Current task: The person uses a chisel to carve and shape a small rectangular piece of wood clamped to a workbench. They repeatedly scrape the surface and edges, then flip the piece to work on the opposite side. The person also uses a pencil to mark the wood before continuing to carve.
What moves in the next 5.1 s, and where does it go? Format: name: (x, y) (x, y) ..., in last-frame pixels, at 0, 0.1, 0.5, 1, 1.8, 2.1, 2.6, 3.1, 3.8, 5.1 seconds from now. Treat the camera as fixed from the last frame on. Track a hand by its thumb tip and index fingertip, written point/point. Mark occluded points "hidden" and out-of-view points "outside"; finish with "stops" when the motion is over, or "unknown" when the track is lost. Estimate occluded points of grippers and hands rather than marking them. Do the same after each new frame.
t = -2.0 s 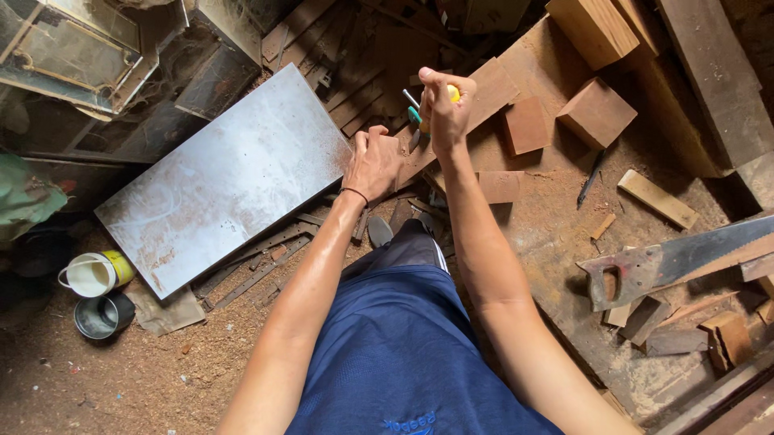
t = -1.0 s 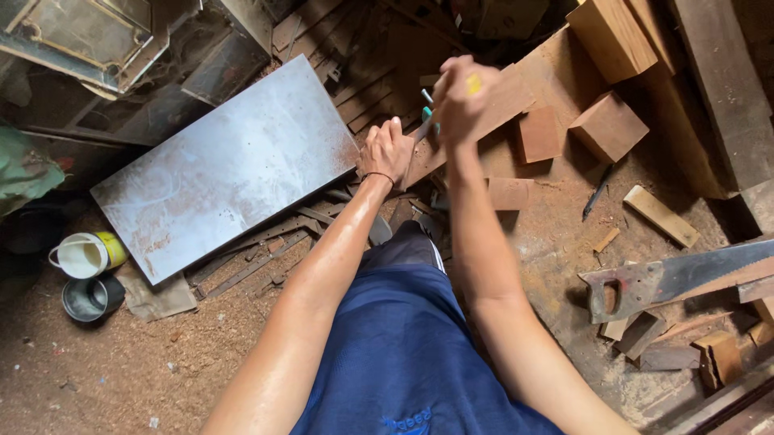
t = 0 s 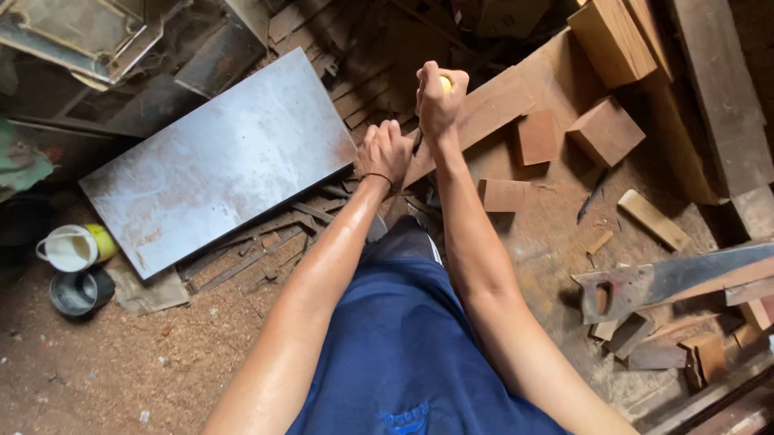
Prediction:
yellow-handled chisel: (429, 112) (439, 118) (434, 116) (419, 114) (446, 118) (429, 124) (437, 147) (449, 196) (412, 196) (413, 185)
small rectangular wood block: (392, 160) (390, 165) (394, 159) (389, 163) (392, 163) (391, 164) (393, 165) (376, 161) (381, 170) (400, 167)
left hand: (403, 138)/(393, 134) (401, 137)/(393, 137) (402, 128)/(397, 133) (397, 134)/(391, 137) (398, 137)/(392, 138) (395, 132)/(390, 140) (388, 129)/(385, 142) (371, 125)/(359, 136) (356, 139)/(361, 153) (371, 143)/(376, 159)
right hand: (427, 58)/(420, 90) (460, 50)/(443, 82) (452, 70)/(440, 106) (406, 90)/(405, 109) (470, 70)/(462, 110) (420, 90)/(413, 119) (437, 114)/(435, 130) (462, 206)/(460, 199) (419, 231)/(419, 197) (413, 213)/(417, 185)

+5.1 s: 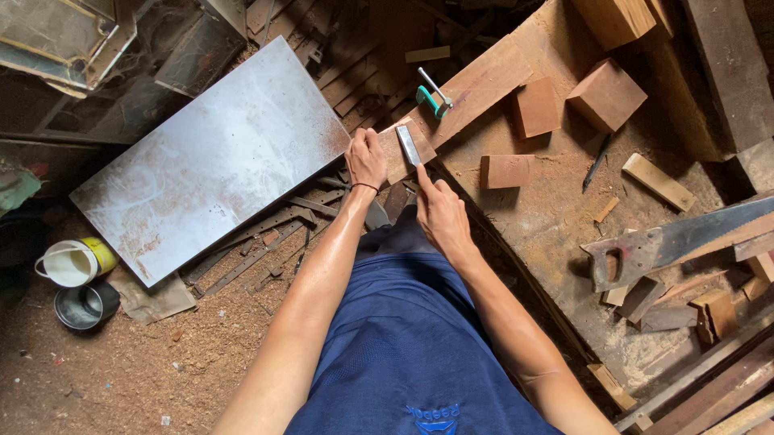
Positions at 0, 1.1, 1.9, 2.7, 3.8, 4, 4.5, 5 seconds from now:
yellow-handled chisel: (417, 163) (402, 158) (423, 158) (412, 160) (437, 146) (443, 150) (433, 152) (451, 116)
small rectangular wood block: (400, 149) (392, 141) (391, 127) (386, 140) (382, 143) (377, 145) (382, 145) (398, 138)
left hand: (369, 127)/(374, 143) (359, 130)/(368, 141) (399, 156)/(383, 110) (412, 165)/(376, 116) (386, 156)/(355, 118) (380, 149)/(356, 113) (376, 128)/(374, 111) (419, 159)/(381, 123)
right hand: (420, 192)/(421, 163) (406, 185)/(405, 158) (426, 188)/(428, 157) (412, 194)/(416, 163) (440, 173)/(443, 144) (443, 176)/(447, 147) (444, 181)/(438, 145) (471, 147)/(458, 110)

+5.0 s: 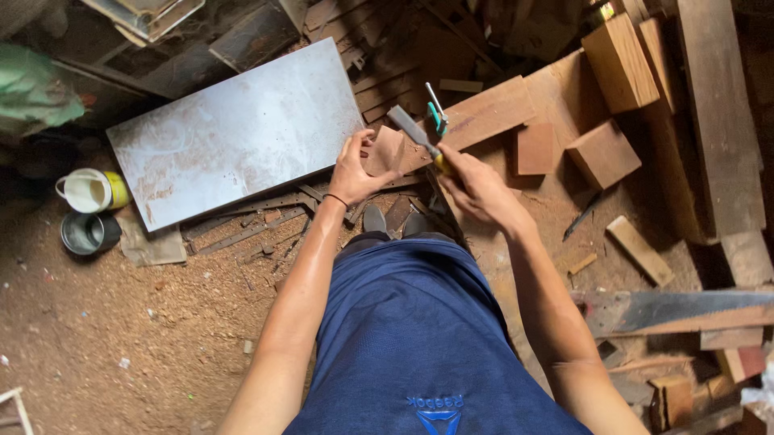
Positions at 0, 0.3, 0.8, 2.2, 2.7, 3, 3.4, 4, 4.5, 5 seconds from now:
yellow-handled chisel: (429, 146) (420, 160) (429, 143) (415, 164) (418, 162) (404, 166) (403, 160) (441, 158) (517, 164) (538, 175)
small rectangular wood block: (383, 152) (380, 146) (378, 144) (380, 150) (381, 154) (379, 155) (374, 156) (362, 154) (439, 160) (506, 109)
left hand: (398, 176)/(371, 134) (393, 162)/(373, 143) (390, 160)/(369, 137) (363, 145)/(352, 131) (355, 151)/(349, 144) (348, 152)/(349, 147) (365, 152)/(348, 146) (350, 161)/(333, 154) (419, 166)/(406, 153) (491, 116)/(472, 103)
right hand: (441, 179)/(438, 142) (444, 190)/(427, 156) (447, 174)/(436, 141) (435, 190)/(422, 160) (438, 190)/(425, 159) (430, 188)/(416, 154) (422, 182)/(411, 151) (450, 176)/(450, 183) (508, 186)/(512, 196) (528, 195)/(536, 198)

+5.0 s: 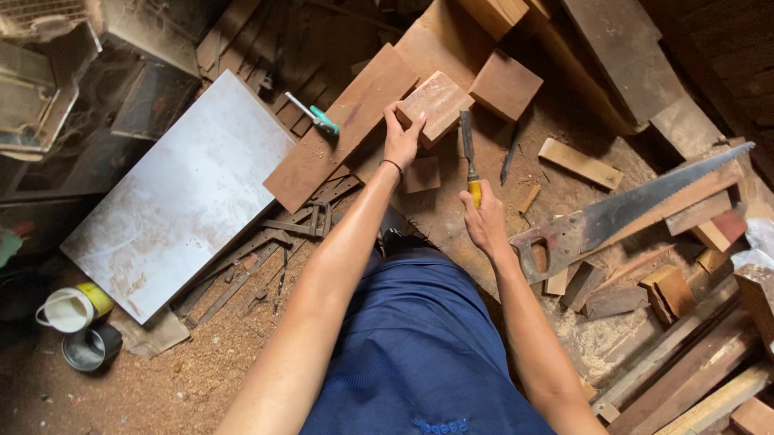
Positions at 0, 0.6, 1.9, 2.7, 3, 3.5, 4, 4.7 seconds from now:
yellow-handled chisel: (472, 170) (459, 178) (415, 139) (415, 139) (415, 139) (415, 139) (415, 139) (406, 141)
small rectangular wood block: (434, 106) (499, 146) (492, 145) (321, 157) (315, 171) (310, 175) (310, 177) (316, 180)
left hand: (425, 113)/(405, 101) (380, 170)/(383, 161) (478, 164)/(464, 135) (340, 190)/(298, 161) (340, 206)/(295, 172) (322, 204)/(283, 157) (318, 206)/(285, 162) (333, 210)/(289, 156)
right hand: (466, 190)/(475, 192) (453, 195)/(461, 199) (512, 163)/(525, 155) (354, 181)/(363, 154) (349, 193)/(351, 167) (348, 192)/(346, 168) (354, 200)/(344, 169) (397, 157)/(402, 149)

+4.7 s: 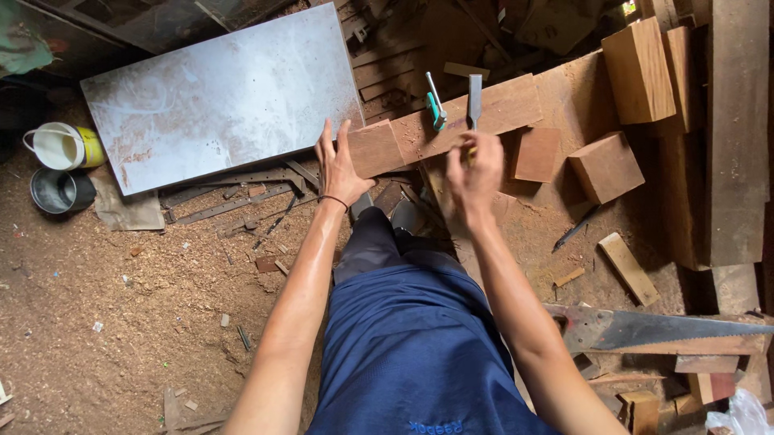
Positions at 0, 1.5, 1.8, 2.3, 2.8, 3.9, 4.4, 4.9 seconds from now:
yellow-handled chisel: (472, 128) (423, 188) (415, 163) (429, 184) (400, 134) (417, 182) (418, 183) (403, 151)
small rectangular wood block: (374, 150) (370, 141) (368, 144) (363, 143) (360, 140) (345, 147) stops
left hand: (376, 185)/(346, 120) (373, 174)/(364, 115) (371, 175)/(361, 115) (370, 176)/(355, 115) (371, 174)/(349, 112) (360, 177)/(328, 119) (361, 178)/(328, 123) (360, 176)/(323, 125)
right hand: (459, 142)/(467, 135) (426, 212)/(429, 187) (419, 187)/(421, 163) (433, 209)/(434, 185) (405, 156)/(406, 135) (425, 206)/(422, 181) (425, 206)/(423, 181) (406, 174)/(407, 150)

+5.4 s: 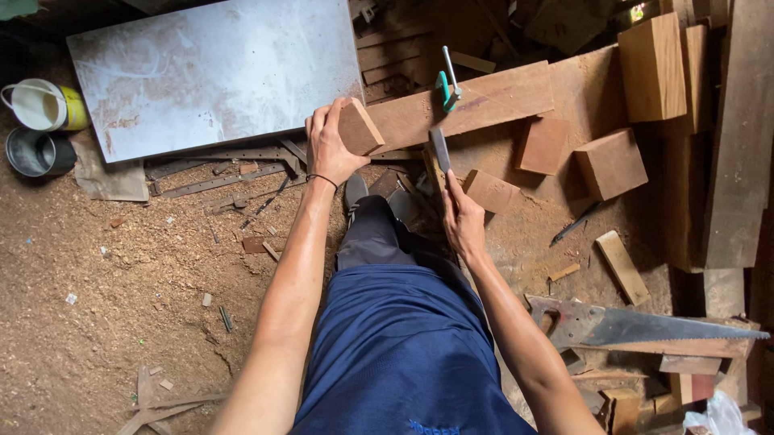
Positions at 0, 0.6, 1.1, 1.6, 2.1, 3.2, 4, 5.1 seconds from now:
yellow-handled chisel: (446, 169) (445, 142) (441, 124) (434, 113) (442, 130) (436, 111) (429, 126) (435, 124)
small rectangular wood block: (358, 128) (362, 130) (360, 130) (358, 132) (390, 130) (402, 134) (398, 140) (403, 135)
left hand: (368, 161)/(344, 98) (369, 163)/(345, 98) (371, 164)/(345, 100) (366, 168)/(347, 106) (400, 164)/(342, 87) (380, 166)/(372, 111) (387, 184)/(372, 121) (388, 171)/(373, 112)
right hand: (445, 192)/(451, 169) (443, 166)/(449, 143) (440, 146)/(445, 122) (431, 134)/(437, 110) (437, 153)/(448, 155) (422, 161)/(438, 127) (421, 170)/(439, 146) (418, 162)/(437, 143)

